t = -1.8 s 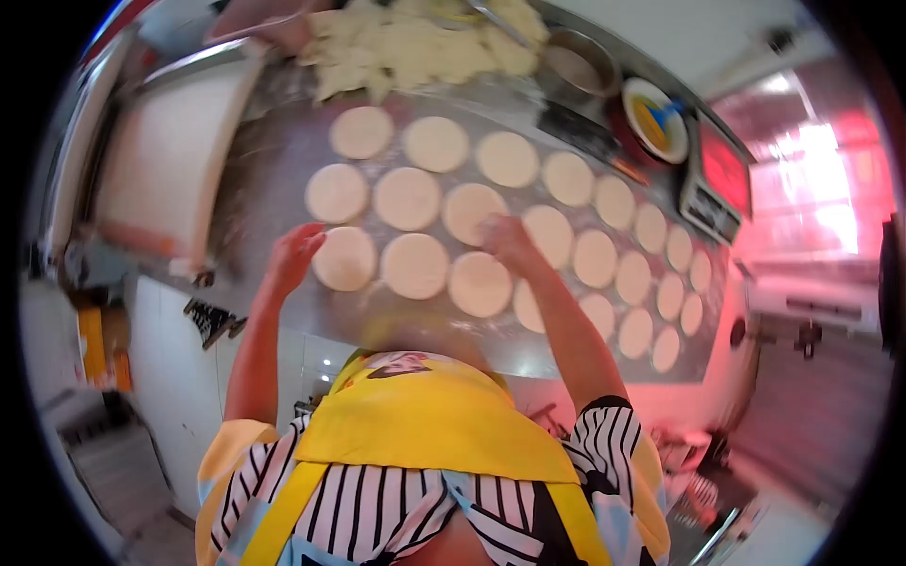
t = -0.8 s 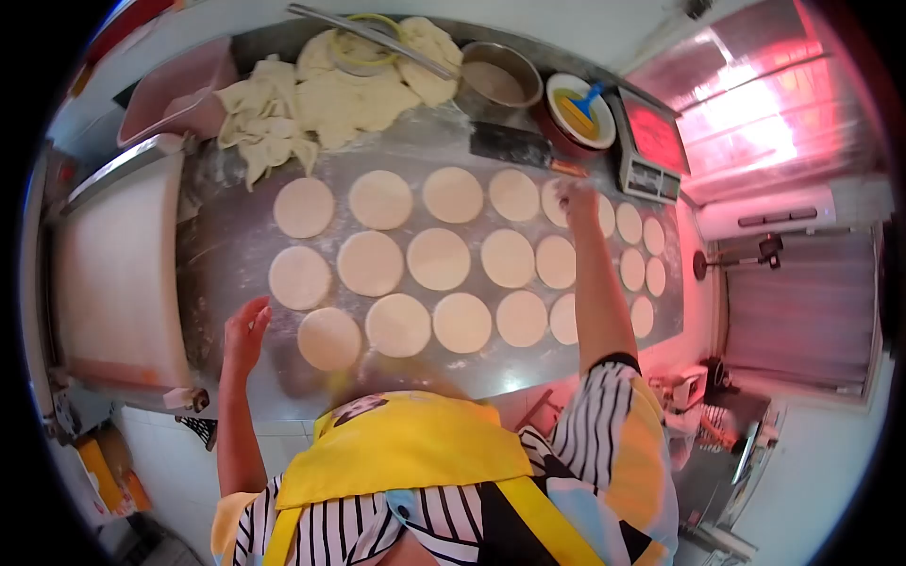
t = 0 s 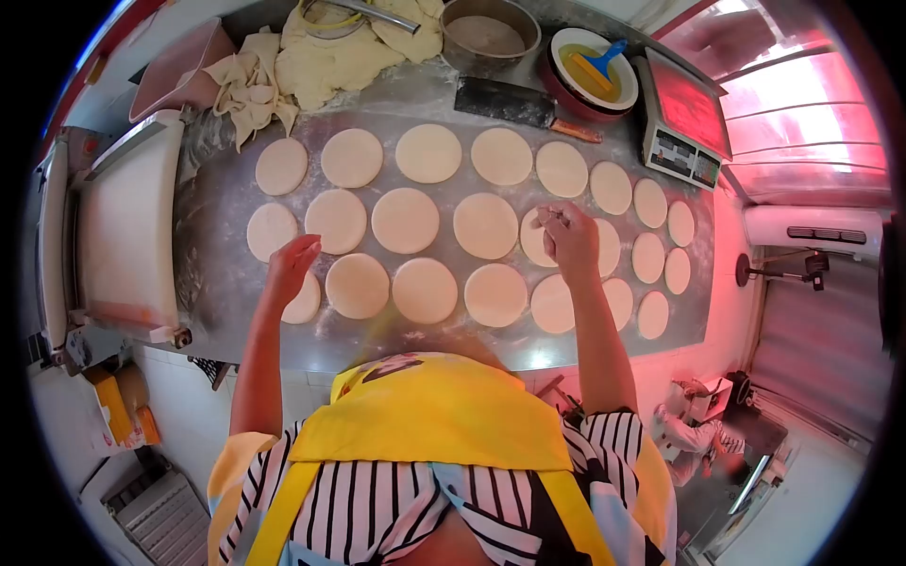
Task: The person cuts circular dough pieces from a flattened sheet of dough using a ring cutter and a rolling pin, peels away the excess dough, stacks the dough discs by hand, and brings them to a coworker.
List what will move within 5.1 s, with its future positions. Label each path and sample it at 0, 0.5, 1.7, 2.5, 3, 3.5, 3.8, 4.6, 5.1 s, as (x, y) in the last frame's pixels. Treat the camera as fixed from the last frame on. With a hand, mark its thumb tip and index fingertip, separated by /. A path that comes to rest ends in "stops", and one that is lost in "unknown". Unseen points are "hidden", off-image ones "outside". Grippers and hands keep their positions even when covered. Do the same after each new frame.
stack of dough discs: (272, 231) (272, 231) (280, 166) (354, 158) (268, 264) (287, 293) (287, 303) (423, 297) (454, 232)
stack of dough discs: (405, 221) (405, 221) (327, 218) (432, 159) (349, 254) (350, 299) (366, 321) (491, 274) (490, 237)
left hand: (317, 246)/(316, 238) (255, 230)/(236, 216) (282, 159)/(273, 146) (348, 153)/(333, 138) (263, 254)/(266, 231) (284, 287)/(273, 273) (290, 305)/(283, 280) (422, 295)/(415, 259) (448, 243)/(451, 199)
right hand: (551, 212)/(547, 213) (407, 232)/(413, 204) (330, 212)/(349, 193) (428, 152)/(453, 130) (349, 244)/(357, 210) (353, 290)/(353, 260) (381, 328)/(389, 299) (492, 278)/(503, 235) (490, 241)/(498, 203)

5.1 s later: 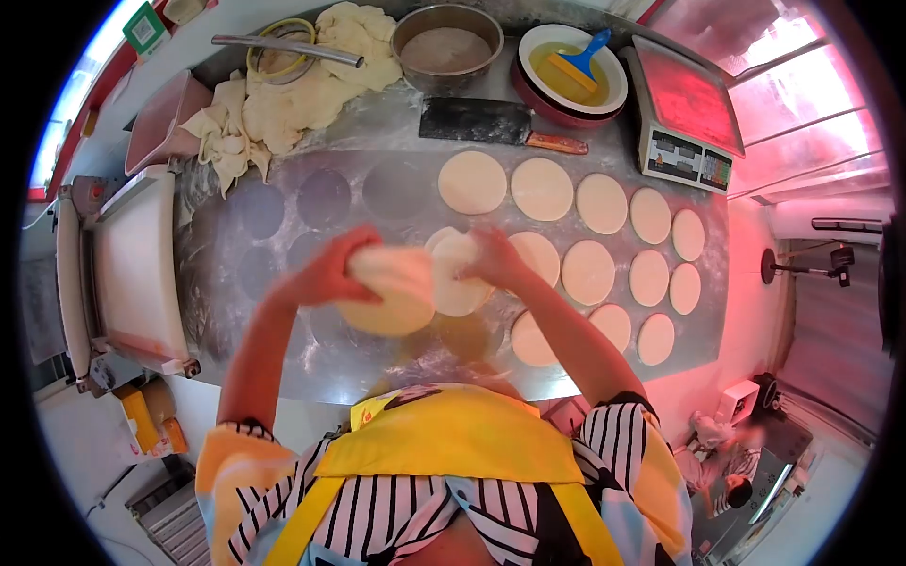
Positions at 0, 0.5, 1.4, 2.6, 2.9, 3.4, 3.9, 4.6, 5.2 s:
stack of dough discs: (388, 290) (451, 187) (465, 218) hidden hidden hidden (703, 478) (668, 493) (601, 485)
stack of dough discs: (459, 273) (463, 337) (533, 498) (732, 446) (764, 432) (766, 459) (709, 507) (612, 496) hidden
left hand: (382, 302)/(387, 254) (481, 177)/(471, 149) (515, 296)/(522, 288) (728, 415)/(724, 418) (761, 400)/(755, 402) (770, 442)/(767, 441) (712, 501)/(710, 502) (664, 519)/(657, 516) (660, 506)/(653, 506)
right hand: (457, 279)/(468, 235) (479, 334)/(493, 301) (541, 515)/(556, 473) (728, 452)/(729, 442) (763, 443)/(758, 422) (761, 462)/(759, 454) (708, 505)/(701, 505) (634, 490)/(632, 486) (628, 472)/(625, 469)

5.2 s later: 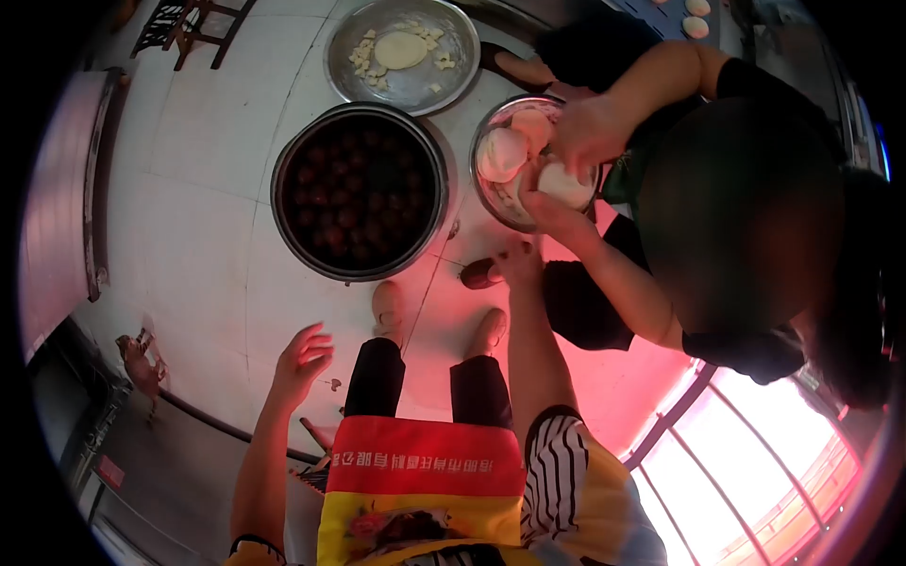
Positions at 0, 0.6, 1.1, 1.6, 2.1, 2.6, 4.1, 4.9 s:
stack of dough discs: (845, 299) (845, 299) (845, 299) (845, 299) (843, 293) (860, 225) (854, 248) (863, 280)
stack of dough discs: (836, 327) (836, 327) (836, 327) (836, 327) (836, 319) (856, 294) (861, 263) (848, 322)
left hand: (330, 358)/(321, 324) (372, 470)/(359, 446) (721, 455)/(725, 435) (848, 330)/(846, 310) (844, 292)/(841, 278) (857, 225)/(857, 218) (855, 247)/(855, 240) (864, 283)/(859, 282)
right hand: (520, 240)/(510, 235) (511, 473)/(510, 453) (709, 448)/(704, 446) (824, 367)/(822, 361) (828, 318)/(824, 324) (846, 299)/(846, 306) (856, 264)/(853, 268) (843, 323)/(838, 329)

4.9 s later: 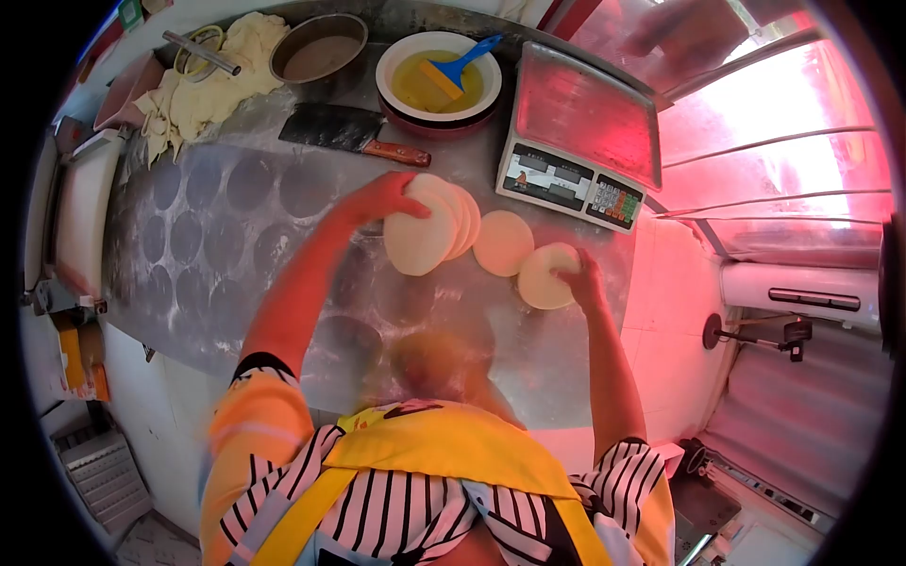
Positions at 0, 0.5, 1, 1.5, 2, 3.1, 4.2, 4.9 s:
stack of dough discs: (422, 229) (436, 233) (364, 300) (392, 325) (580, 378) (693, 481) outside (438, 535)
stack of dough discs: (549, 276) (542, 279) (501, 251) (511, 277) (596, 419) (639, 533) outside (426, 525)
left hand: (425, 214)/(427, 189) (442, 230)/(431, 204) (357, 296)/(361, 271) (373, 327)/(382, 306) (581, 386)/(586, 364) (699, 485)/(697, 480) outside outside
right hand: (550, 274)/(565, 252) (549, 277)/(569, 250) (514, 250)/(533, 228) (503, 279)/(528, 245) (605, 415)/(604, 389) (638, 536)/(631, 534) outside outside

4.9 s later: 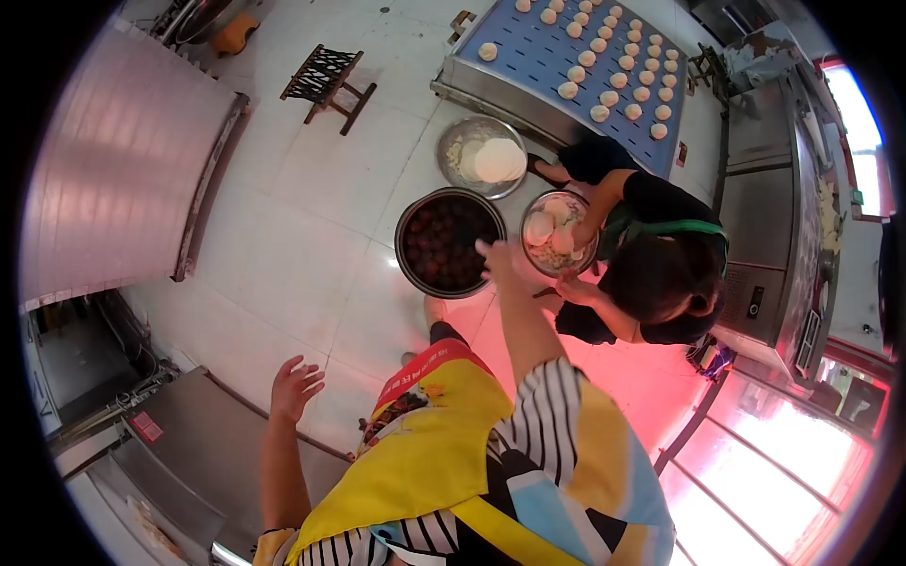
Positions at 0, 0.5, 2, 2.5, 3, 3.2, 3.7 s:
left hand: (305, 369)/(302, 358) (274, 370)/(270, 360) (605, 460)/(607, 445) (658, 472)/(671, 448) outside (425, 522)/(405, 519) (262, 391)/(253, 375)
right hand: (475, 242)/(482, 249) (469, 352)/(479, 354) (593, 498)/(591, 496) (615, 493)/(615, 492) (610, 418)/(613, 414) (546, 419)/(553, 414) (433, 309)/(454, 303)

